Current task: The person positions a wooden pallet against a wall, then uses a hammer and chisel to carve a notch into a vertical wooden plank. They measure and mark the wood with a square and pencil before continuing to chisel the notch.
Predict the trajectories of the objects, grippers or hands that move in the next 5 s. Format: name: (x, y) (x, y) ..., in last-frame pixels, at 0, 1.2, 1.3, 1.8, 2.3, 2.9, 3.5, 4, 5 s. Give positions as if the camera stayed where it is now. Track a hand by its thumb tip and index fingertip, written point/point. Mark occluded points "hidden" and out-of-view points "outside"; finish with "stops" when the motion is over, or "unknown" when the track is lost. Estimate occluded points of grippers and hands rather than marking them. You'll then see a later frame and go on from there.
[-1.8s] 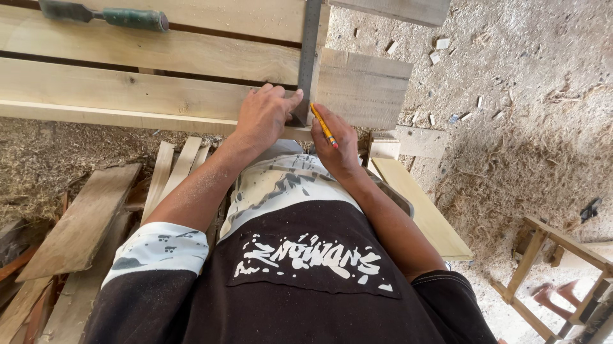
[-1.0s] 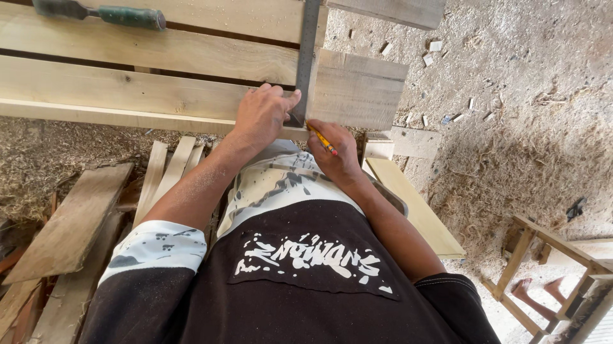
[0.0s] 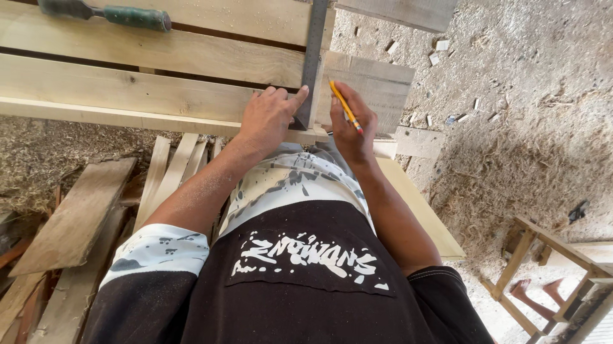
yellow pencil: (346, 106) (333, 103) (332, 94) (334, 99) (326, 99) (324, 104) (352, 120) (391, 148) (275, 169)
metal try square: (310, 67) (310, 67) (310, 67) (310, 67) (310, 67) (310, 67) (306, 75) (288, 78) (213, 80)
left hand: (291, 118)/(305, 88) (289, 118)/(305, 90) (289, 118)/(306, 90) (291, 120)/(306, 90) (286, 113)/(304, 91) (287, 112)/(304, 90) (287, 124)/(299, 96) (250, 121)/(248, 121) (245, 197)/(245, 200)
right hand: (336, 100)/(337, 84) (325, 99)/(325, 82) (325, 91)/(326, 73) (324, 96)/(328, 78) (320, 97)/(324, 76) (317, 104)/(322, 85) (341, 113)/(340, 99) (385, 139)/(386, 122) (268, 179)/(260, 167)

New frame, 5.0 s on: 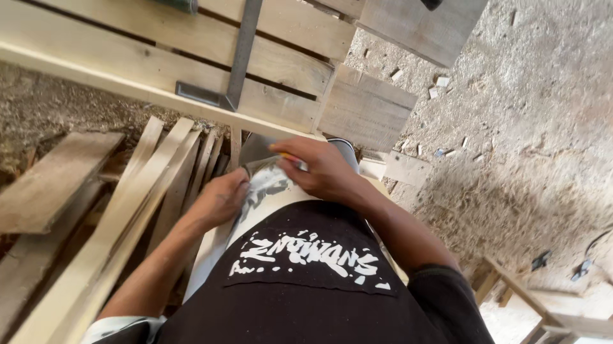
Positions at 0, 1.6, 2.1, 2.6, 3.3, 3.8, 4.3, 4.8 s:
green-handled chisel: (174, 4) hidden hidden (262, 128) (294, 80) (287, 71) (279, 77) (275, 72)
black claw hammer: (432, 4) (432, 4) outside outside (389, 113) (414, 103) (439, 92) (468, 61)
left hand: (249, 184)/(247, 187) (258, 166)/(261, 167) unknown
right hand: (281, 167)/(274, 153) (346, 149)/(332, 147) outside outside (324, 76)/(323, 55) unknown

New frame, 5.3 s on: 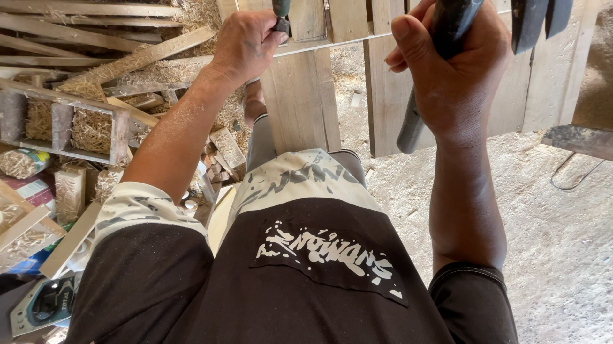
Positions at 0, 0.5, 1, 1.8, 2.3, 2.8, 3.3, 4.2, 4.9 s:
green-handled chisel: (282, 13) (283, 15) (281, 17) (278, 16) (279, 12) (254, 22) (269, 24) (275, 21) (254, 16)
black claw hammer: (446, 43) (427, 39) (386, 32) (361, 23) (333, 7) (448, 63) (427, 68) (415, 41) (419, 47)
left hand: (284, 34)/(279, 36) (286, 35)/(281, 38) (284, 35)/(278, 41) (282, 35)/(274, 40) (283, 30)/(276, 41) (265, 30)/(266, 34) (273, 45)/(269, 45) (275, 36)/(271, 48) (268, 32)/(265, 38)
right hand: (410, 28)/(412, 42) (414, 6)/(402, 11) outside/(351, 6) (333, 10)/(342, 22) outside/(326, 0) (460, 29)/(442, 32) (436, 43)/(424, 54) (431, 17)/(419, 23) (439, 4)/(421, 24)

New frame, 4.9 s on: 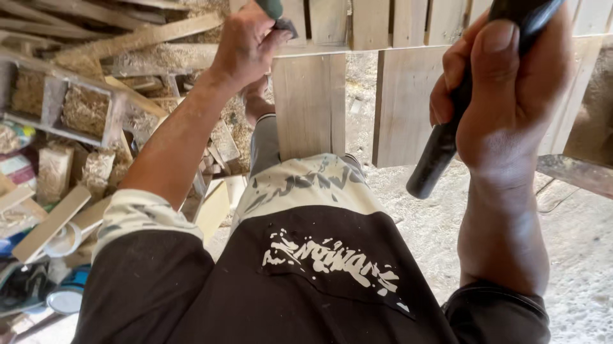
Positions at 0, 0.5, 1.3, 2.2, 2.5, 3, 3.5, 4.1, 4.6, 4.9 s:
green-handled chisel: (276, 13) (285, 18) (213, 64) (191, 61) (167, 40) outside outside outside outside (278, 1)
black claw hammer: (477, 72) (463, 80) (444, 100) (427, 78) (453, 78) (430, 107) (432, 100) (434, 96) (431, 95) (432, 91)
left hand: (288, 32)/(285, 37) (287, 38)/(283, 44) (254, 32)/(256, 24) (233, 27)/(233, 15) (228, 20)/(232, 20) (280, 25)/(274, 21) (280, 26)/(275, 25) (278, 27)/(273, 27) (276, 25)/(274, 26) (274, 24)/(270, 29)
right hand: (501, 30)/(472, 46) (477, 48)/(454, 64) (436, 74)/(440, 83) (416, 58)/(426, 61) (432, 60)/(439, 66) (410, 96)/(417, 102) (411, 90)/(419, 94) (412, 84)/(420, 90) (409, 83)/(418, 89) (411, 78)/(418, 79)

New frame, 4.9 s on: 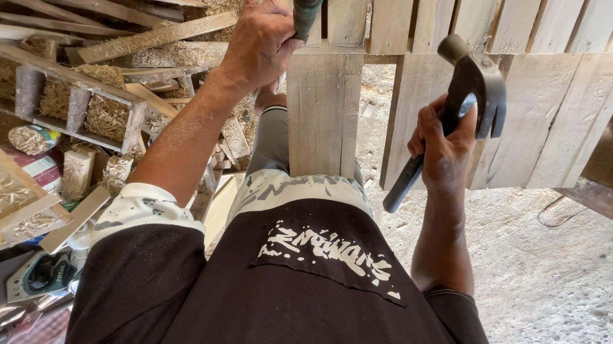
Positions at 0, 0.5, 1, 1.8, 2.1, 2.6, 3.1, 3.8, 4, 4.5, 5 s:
green-handled chisel: (305, 17) (303, 18) (310, 18) (304, 13) (307, 15) (315, 15) (320, 18) (312, 6) (318, 7) (324, 6) (323, 6)
black claw hammer: (446, 120) (389, 80) (387, 82) (479, 175) (476, 169) (462, 155) (400, 72) (454, 162) (452, 161) (446, 156) (442, 154)
left hand: (299, 39)/(295, 44) (296, 37)/(293, 43) (300, 31)/(298, 41) (308, 35)/(296, 36) (305, 38)/(299, 41) (308, 36)/(303, 40) (310, 25)/(304, 39) (314, 32)/(308, 35) (316, 35)/(306, 38) (316, 33)/(310, 33) (315, 33)/(310, 33)
right hand: (427, 106)/(434, 106) (362, 80)/(370, 58) (368, 69)/(377, 58) (487, 168)/(467, 164) (481, 165)/(464, 158) (461, 148)/(446, 142) (396, 88)/(401, 74) (458, 154)/(442, 152) (454, 156)/(439, 153) (445, 149)/(432, 148) (441, 147)/(428, 145)

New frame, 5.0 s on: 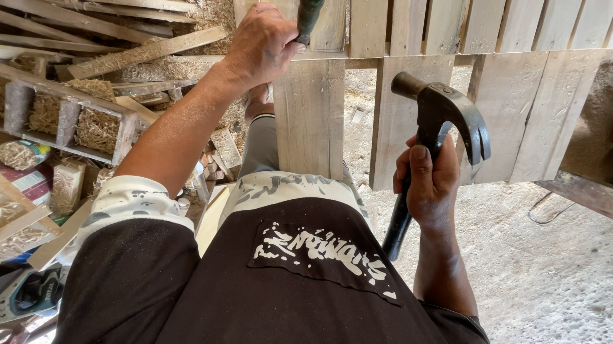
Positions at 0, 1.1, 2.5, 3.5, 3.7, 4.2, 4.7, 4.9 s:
green-handled chisel: (307, 19) (311, 19) (312, 33) (304, 4) (324, 5) (332, 10) outside outside
black claw hammer: (425, 151) (421, 130) (398, 83) (346, 240) (331, 223) (268, 212) (274, 203) (282, 201)
left hand: (301, 44)/(296, 45) (303, 44)/(295, 47) (301, 41)/(296, 51) (319, 37)/(319, 39) (333, 41)/(335, 41) (329, 47)/(333, 44) (303, 35)/(311, 32) (304, 39)/(305, 39)
right hand: (423, 144)/(412, 143) (418, 122)/(408, 123) (392, 84)/(390, 89) (348, 228)/(343, 225) (333, 216)/(328, 215) (266, 201)/(261, 197) (273, 190)/(263, 189) (278, 186)/(271, 188)

